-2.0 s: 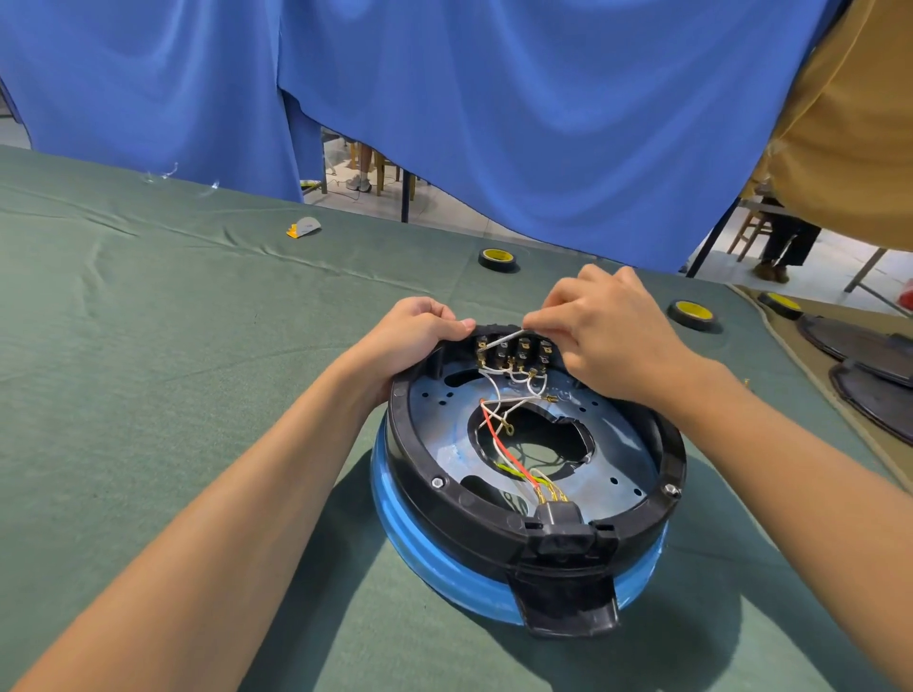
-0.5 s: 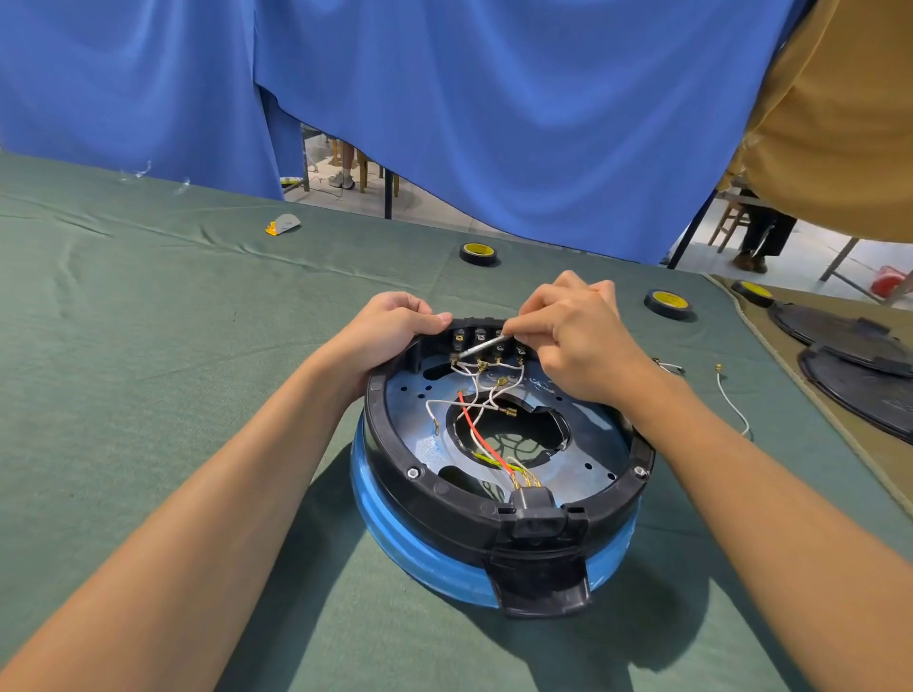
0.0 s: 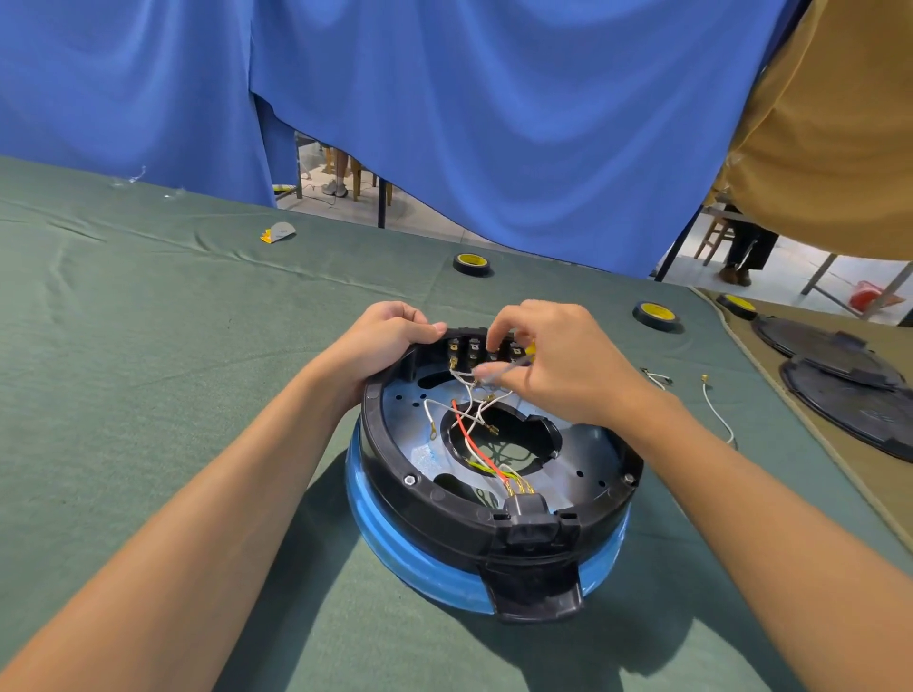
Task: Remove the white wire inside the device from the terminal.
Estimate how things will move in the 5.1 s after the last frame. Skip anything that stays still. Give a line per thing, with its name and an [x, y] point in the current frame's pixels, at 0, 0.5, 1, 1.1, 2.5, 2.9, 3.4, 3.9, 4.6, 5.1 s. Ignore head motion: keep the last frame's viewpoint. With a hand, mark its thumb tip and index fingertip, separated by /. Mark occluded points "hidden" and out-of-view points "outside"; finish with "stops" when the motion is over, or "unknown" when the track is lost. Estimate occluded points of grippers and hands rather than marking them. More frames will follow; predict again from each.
round black and blue cooker base: [494, 468] [493, 469] [494, 468] [494, 470] [413, 454] [405, 451] [431, 454] [438, 457] [466, 467] [466, 474]
yellow-handled screwdriver: [514, 362] [478, 369] [477, 364] [484, 357] [579, 334] [607, 349] [665, 398] [647, 377] [580, 362] [545, 364]
branched white wire with brass connectors: [469, 391] [465, 397] [462, 402] [462, 395] [552, 373] [579, 392] [630, 442] [615, 411] [634, 420] [634, 420]
left hand: [447, 329]/[428, 335] [445, 330]/[425, 337] [444, 331]/[425, 336] [444, 332]/[426, 336] [378, 318]/[360, 331] [377, 316]/[361, 325] [402, 322]/[385, 335] [403, 328]/[387, 342] [441, 320]/[438, 321] [499, 331]/[482, 352]
right hand: [467, 365]/[485, 345] [456, 360]/[457, 365] [453, 368]/[458, 372] [459, 361]/[464, 368] [581, 360]/[591, 364] [603, 381]/[615, 382] [665, 434]/[676, 437] [656, 405]/[668, 404] [593, 346]/[596, 370] [539, 356]/[547, 358]

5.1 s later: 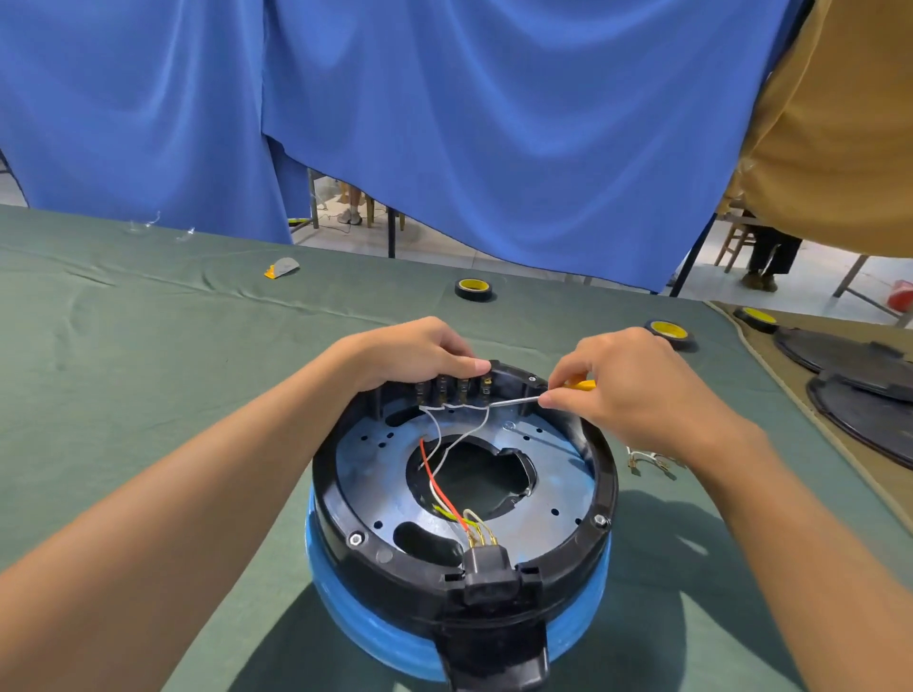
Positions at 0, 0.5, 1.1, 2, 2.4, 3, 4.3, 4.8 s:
yellow-handled screwdriver: [539, 398] [534, 384] [530, 380] [531, 379] [520, 363] [525, 372] [506, 369] [508, 369]
left hand: [492, 364]/[477, 385] [490, 364]/[487, 372] [491, 365]/[487, 372] [493, 364]/[488, 371] [493, 364]/[487, 372] [494, 363]/[485, 377] [464, 364]/[468, 367] [465, 365]/[470, 366]
right hand: [532, 390]/[542, 391] [528, 372]/[535, 371] [536, 362]/[522, 367] [529, 366]/[517, 368] [525, 354]/[514, 357] [521, 362]/[521, 365] [505, 362]/[500, 359] [509, 362]/[503, 362]

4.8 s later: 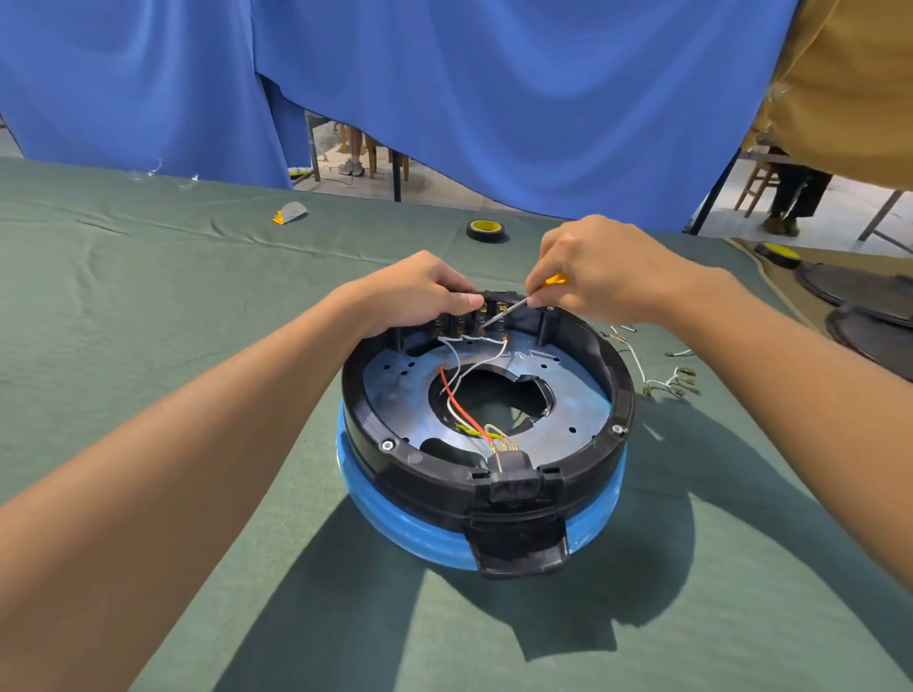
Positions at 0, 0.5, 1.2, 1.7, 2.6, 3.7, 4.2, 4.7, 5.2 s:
yellow-handled screwdriver: [525, 300] [527, 303] [531, 307] [524, 304] [517, 310] [507, 315] [501, 314] [500, 300] [495, 311]
left hand: [481, 298]/[486, 300] [480, 299]/[494, 292] [480, 299]/[495, 292] [480, 299]/[495, 292] [481, 299]/[495, 291] [452, 300]/[456, 295] [452, 300]/[454, 297] [452, 305]/[460, 306] [450, 304]/[462, 308]
right hand: [526, 293]/[520, 294] [528, 295]/[518, 291] [541, 307]/[535, 306] [531, 295]/[532, 298] [518, 297]/[514, 309] [505, 295]/[511, 302] [502, 295]/[512, 307] [508, 285]/[493, 300] [521, 305]/[525, 318]

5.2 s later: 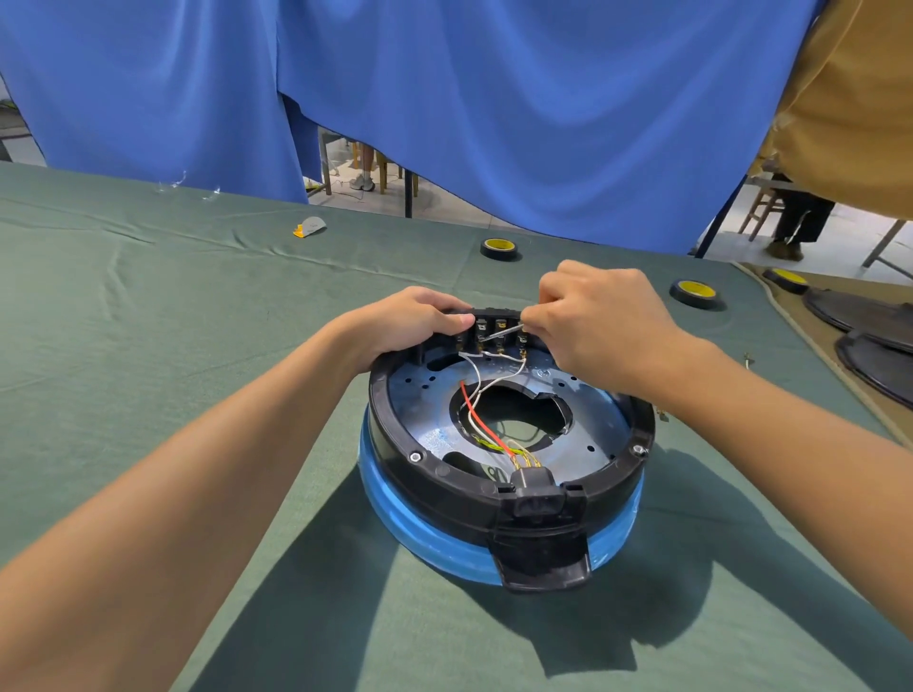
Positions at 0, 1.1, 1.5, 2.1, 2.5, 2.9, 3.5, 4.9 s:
yellow-handled screwdriver: [515, 328] [504, 309] [510, 321] [503, 308] [502, 306] [509, 317] [506, 309] [518, 333]
right hand: [541, 323]/[544, 336] [511, 292]/[508, 309] [541, 307]/[540, 320] [521, 282]/[529, 303] [509, 290]/[505, 307] [532, 295]/[519, 316] [522, 290]/[523, 310] [543, 324]/[519, 319]

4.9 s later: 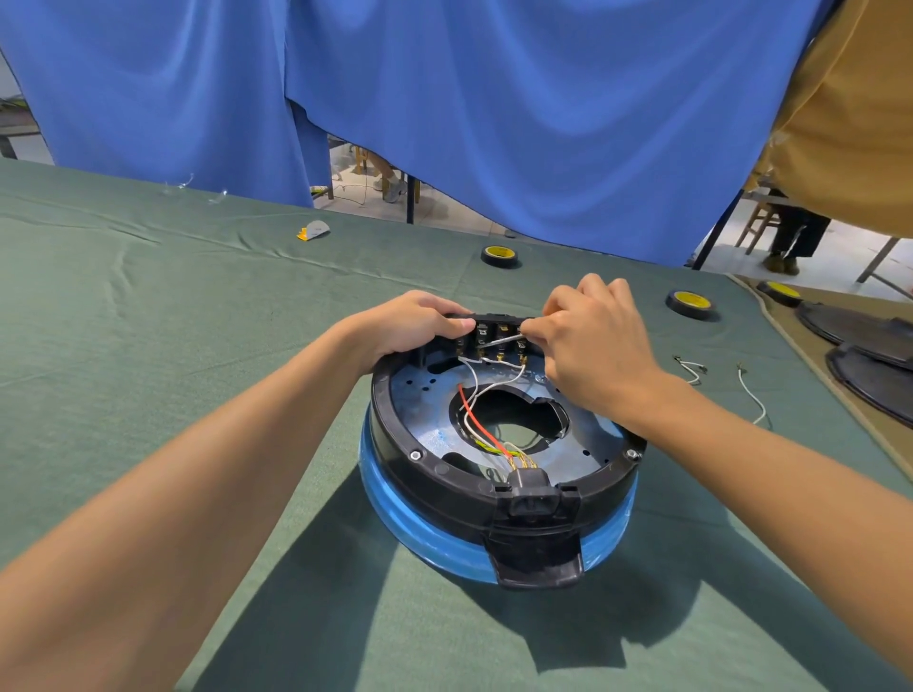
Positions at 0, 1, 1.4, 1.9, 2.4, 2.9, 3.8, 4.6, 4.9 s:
round black and blue cooker base: [504, 448] [503, 448] [509, 451] [528, 450] stops
yellow-handled screwdriver: [516, 338] [512, 329] [505, 346] [504, 342] [495, 333] [493, 322] [487, 318] [502, 333] [508, 347]
left hand: [471, 324]/[478, 326] [453, 319]/[459, 319] [440, 332]/[454, 323] [443, 335]/[454, 313] [445, 333]/[454, 319] [445, 333]/[453, 323] stops
right hand: [541, 329]/[518, 324] [526, 319]/[515, 318] [505, 334]/[497, 333] [507, 330]/[505, 336] [505, 312]/[503, 331] [501, 306]/[498, 324] [497, 302]/[490, 322] [537, 319]/[519, 338] [532, 328]/[529, 349]

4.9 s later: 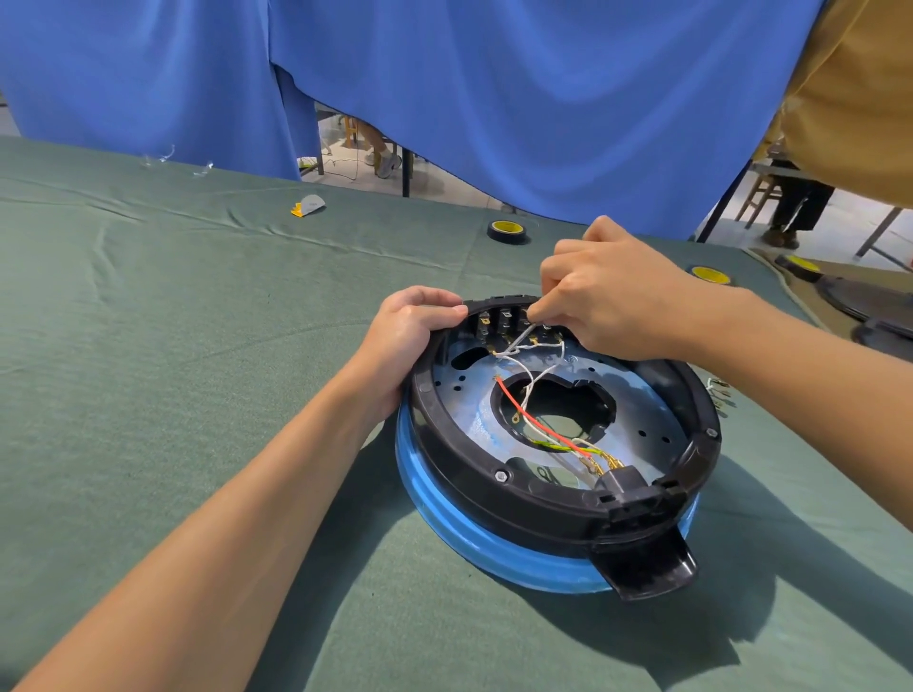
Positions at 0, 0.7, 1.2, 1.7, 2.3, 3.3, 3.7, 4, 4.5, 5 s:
round black and blue cooker base: [558, 442] [551, 440] [551, 442] [544, 441] [536, 407] [540, 395] [530, 388] [519, 400] stops
yellow-handled screwdriver: [529, 330] [561, 349] [585, 340] [653, 323] [679, 319] [660, 309] [683, 309] [647, 287] [643, 289] [660, 297]
long white wire lead: [535, 378] [536, 380] [564, 376] stops
left hand: [461, 315]/[464, 307] [462, 314]/[465, 305] [460, 313]/[465, 303] [458, 311]/[461, 301] [430, 310]/[439, 293] [486, 327]/[452, 308] [531, 327]/[497, 292] [518, 329]/[464, 292] [571, 311]/[572, 276] [603, 342]/[595, 301]
right hand: [555, 308]/[552, 331] [538, 366]/[543, 361] [564, 354]/[590, 366] [634, 324]/[644, 306] [634, 336]/[651, 358] [654, 317]/[661, 353] [658, 331]/[647, 348] [624, 308]/[609, 301] [625, 313]/[615, 333] [618, 303]/[638, 323]

